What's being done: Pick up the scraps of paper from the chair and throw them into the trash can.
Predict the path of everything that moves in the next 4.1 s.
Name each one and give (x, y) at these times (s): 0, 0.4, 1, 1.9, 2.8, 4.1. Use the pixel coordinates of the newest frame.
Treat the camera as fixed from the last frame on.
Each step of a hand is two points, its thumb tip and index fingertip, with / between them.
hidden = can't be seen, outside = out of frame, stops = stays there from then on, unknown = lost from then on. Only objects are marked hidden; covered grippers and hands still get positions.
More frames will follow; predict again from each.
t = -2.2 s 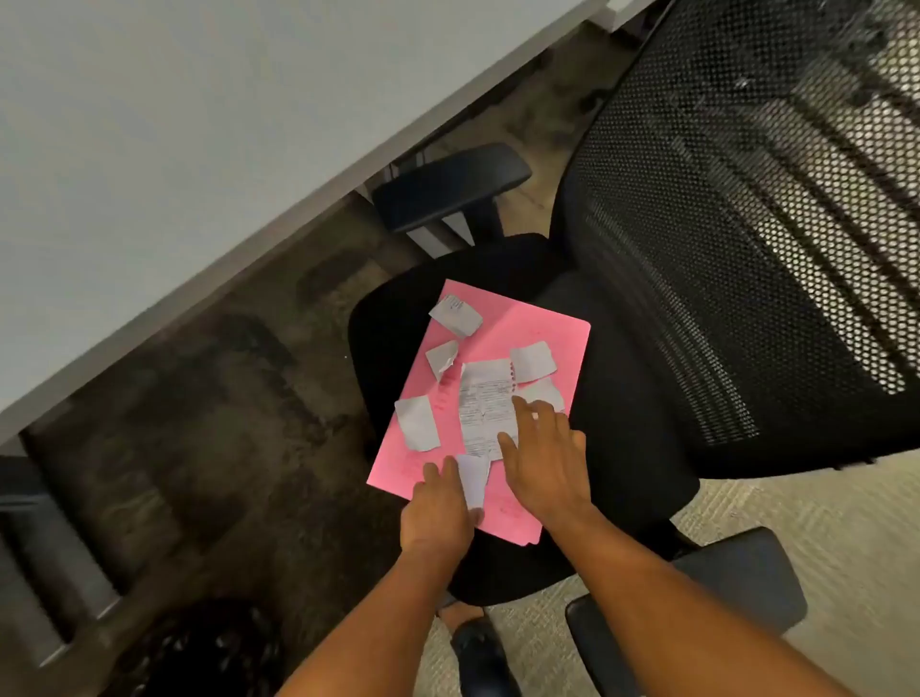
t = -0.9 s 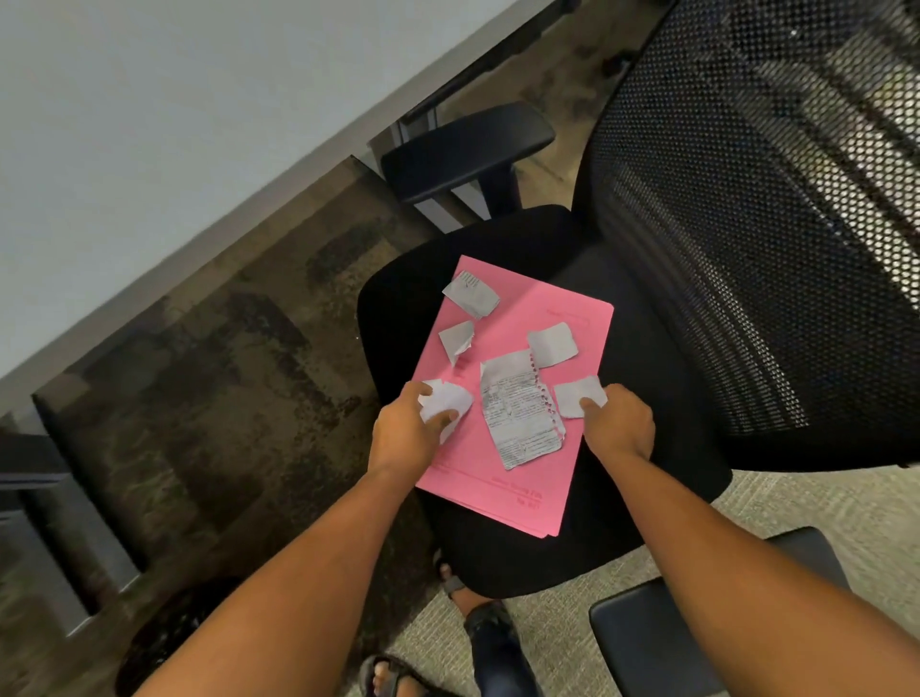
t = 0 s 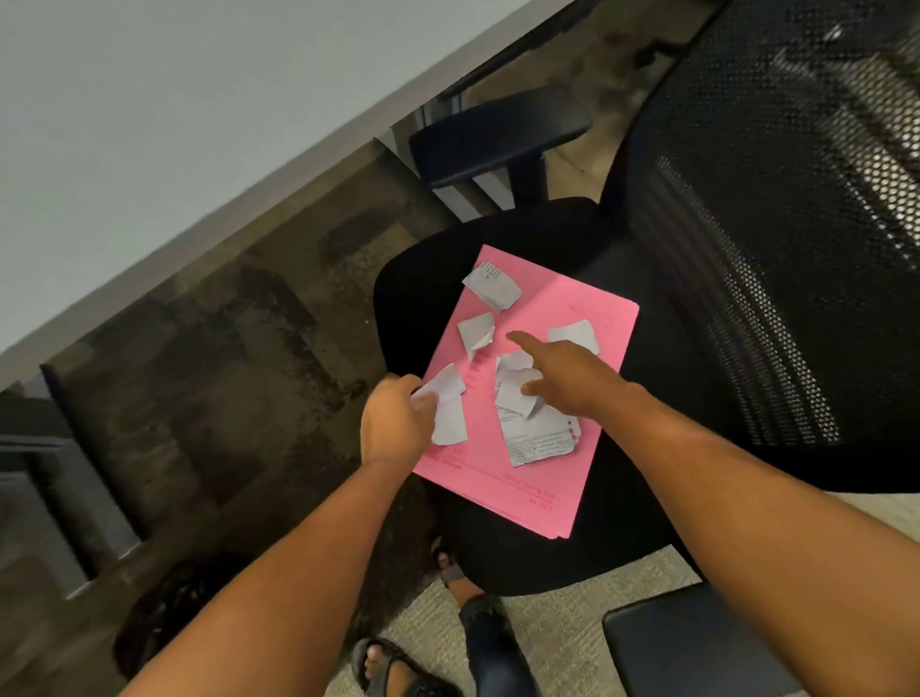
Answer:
white paper scrap: (441, 385) (407, 399) (283, 462) (129, 691) hidden hidden
blank rectangular paper scrap: (448, 423) (416, 439) (280, 509) outside hidden hidden
large handwritten notebook scrap: (536, 420) (498, 444) (336, 483) (155, 643) (154, 692) (194, 645)
small white paper scrap: (519, 394) (517, 401) (386, 424) (185, 601) hidden hidden
left hand: (426, 393)/(425, 396) (403, 408)/(401, 413) (277, 476)/(280, 477) outside/(131, 696) outside (276, 483)/(266, 479)
right hand: (525, 390)/(509, 334) (524, 388)/(524, 368) (400, 407)/(404, 400) (193, 584)/(204, 565) (169, 660)/(173, 633) (316, 418)/(336, 404)

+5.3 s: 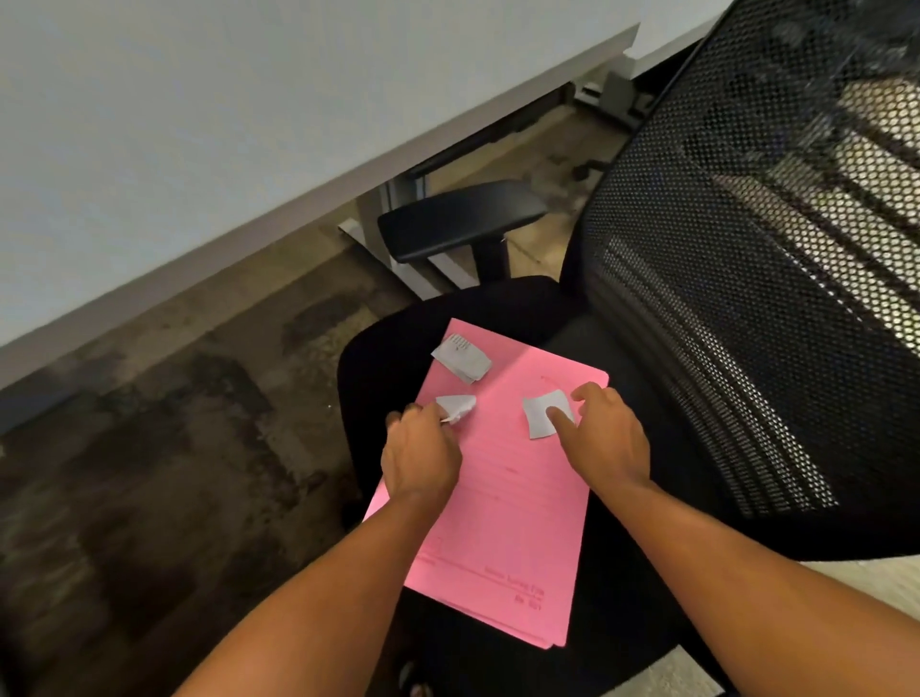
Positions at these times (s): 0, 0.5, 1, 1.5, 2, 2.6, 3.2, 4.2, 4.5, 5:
square white paper scrap: (548, 414) (540, 425) (546, 441) (526, 409) (328, 435) (37, 689) outside hidden hidden hidden
small folded paper scrap: (456, 408) (479, 378) (483, 361) (449, 371) (268, 455) outside outside hidden hidden hidden
small paper scrap with writing: (461, 358) (461, 358) (459, 347) (444, 362) (280, 444) outside outside hidden hidden hidden
left hand: (437, 421)/(439, 413) (456, 393)/(461, 394) (458, 374)/(461, 379) (432, 386)/(428, 378) (282, 482)/(283, 472) outside outside outside outside (101, 639)/(116, 619)
right hand: (552, 404)/(578, 391) (545, 431)/(566, 415) (556, 438)/(562, 434) (540, 411)/(546, 410) (364, 430)/(378, 433) (106, 640)/(147, 611) outside outside outside (199, 607)/(223, 578)

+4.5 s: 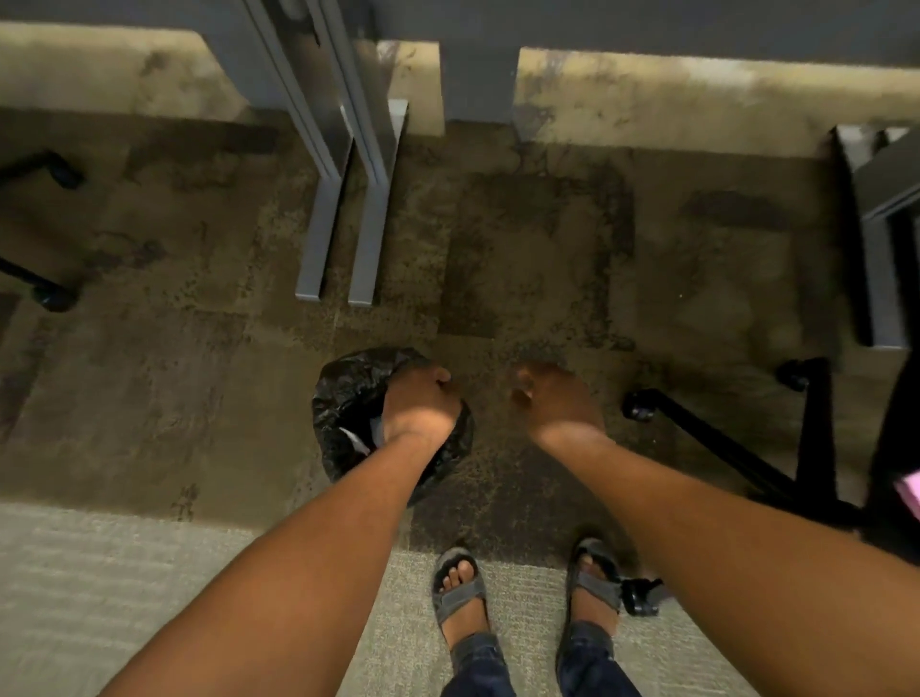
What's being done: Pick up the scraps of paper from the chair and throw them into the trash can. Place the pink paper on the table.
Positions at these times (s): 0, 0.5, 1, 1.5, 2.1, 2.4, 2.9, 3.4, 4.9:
pink paper folder: (910, 493) (910, 493) (910, 493) outside outside outside outside outside outside
left hand: (445, 380)/(451, 380) (687, 342)/(687, 336) outside outside outside outside outside unknown
right hand: (511, 387)/(517, 374) (763, 391)/(765, 384) outside outside outside outside outside unknown

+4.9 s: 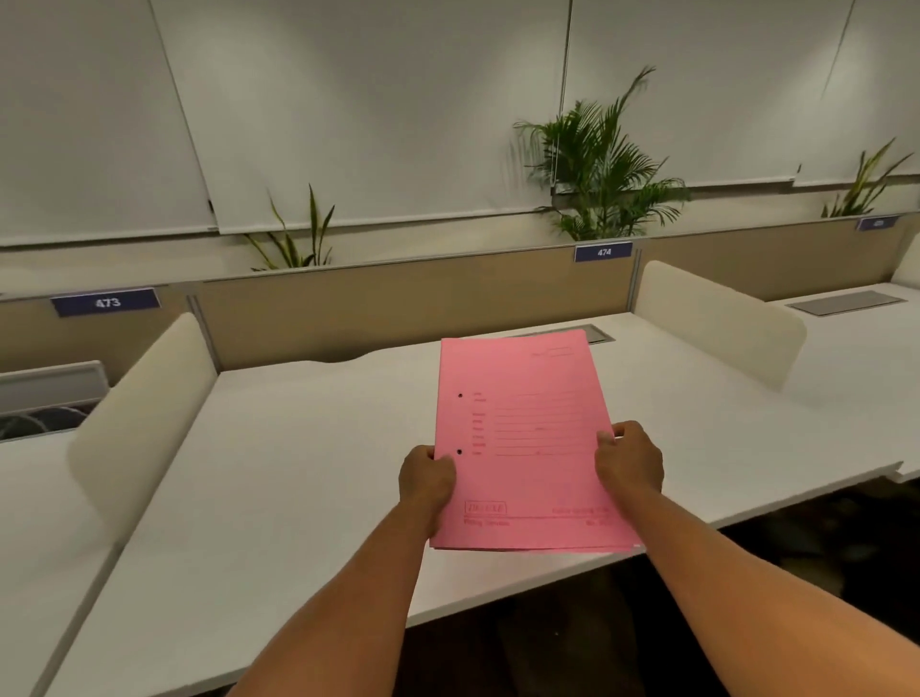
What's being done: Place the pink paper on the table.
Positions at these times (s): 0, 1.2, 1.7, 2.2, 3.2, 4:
pink paper folder: (525, 437) (432, 358) (422, 359) (416, 370) stops
left hand: (444, 464)/(455, 464) (385, 373)/(391, 383) (377, 370)/(382, 379) (371, 380)/(374, 389) stops
right hand: (607, 430)/(608, 437) (478, 347)/(478, 350) (462, 347)/(463, 351) (454, 360)/(456, 362) (454, 366)/(458, 368) (452, 367)/(457, 375)

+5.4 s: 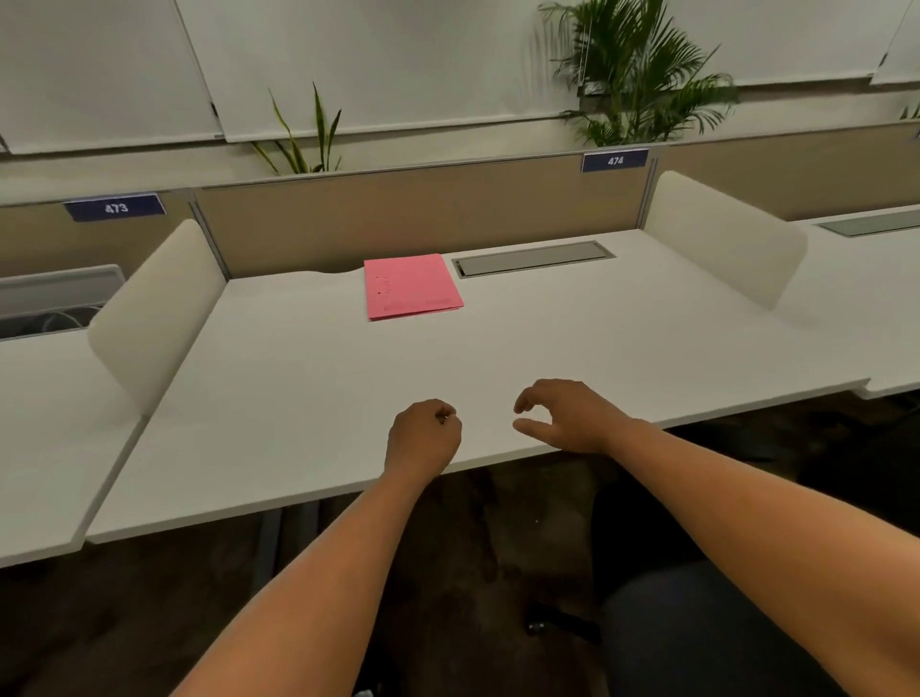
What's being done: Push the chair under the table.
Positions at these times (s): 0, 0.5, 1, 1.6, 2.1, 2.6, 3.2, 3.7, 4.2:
black mesh office chair: (769, 611) (769, 611) (769, 611) (769, 611) (769, 611) (775, 597) (760, 617) (738, 605) (686, 597)
left hand: (448, 415)/(454, 409) (579, 492)/(575, 483) (755, 627)/(741, 608) outside outside outside outside outside outside
right hand: (516, 422)/(517, 413) (662, 503)/(646, 482) (845, 591)/(808, 567) outside outside outside outside outside outside

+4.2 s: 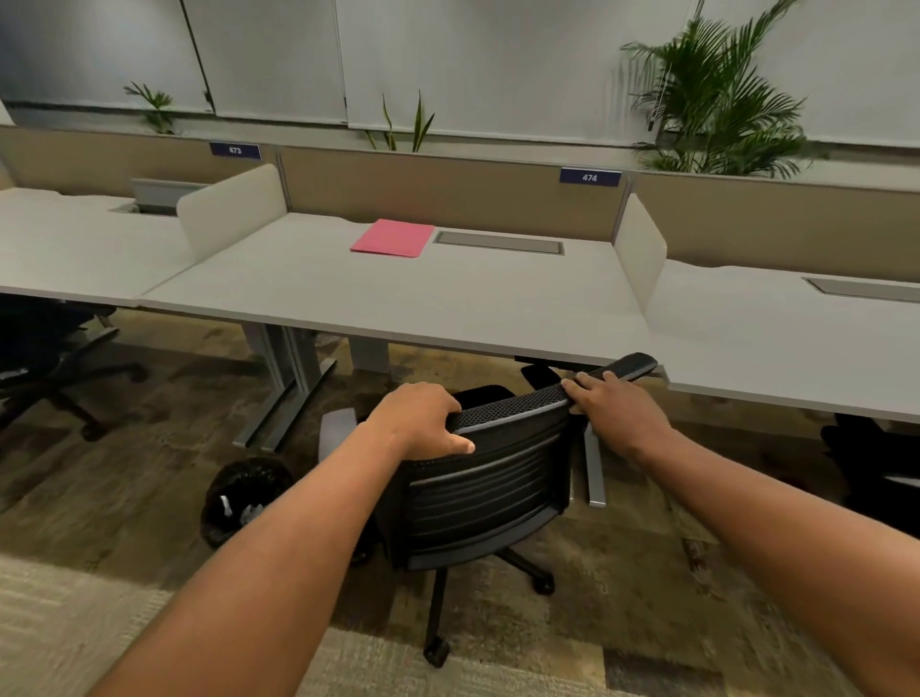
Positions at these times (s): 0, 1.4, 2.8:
black mesh office chair: (477, 493) (396, 426) (386, 409)
left hand: (476, 443)/(456, 422) (286, 318)/(299, 314) (287, 300)/(291, 288)
right hand: (579, 408)/(565, 381) (391, 322)/(404, 321) (360, 302)/(379, 297)

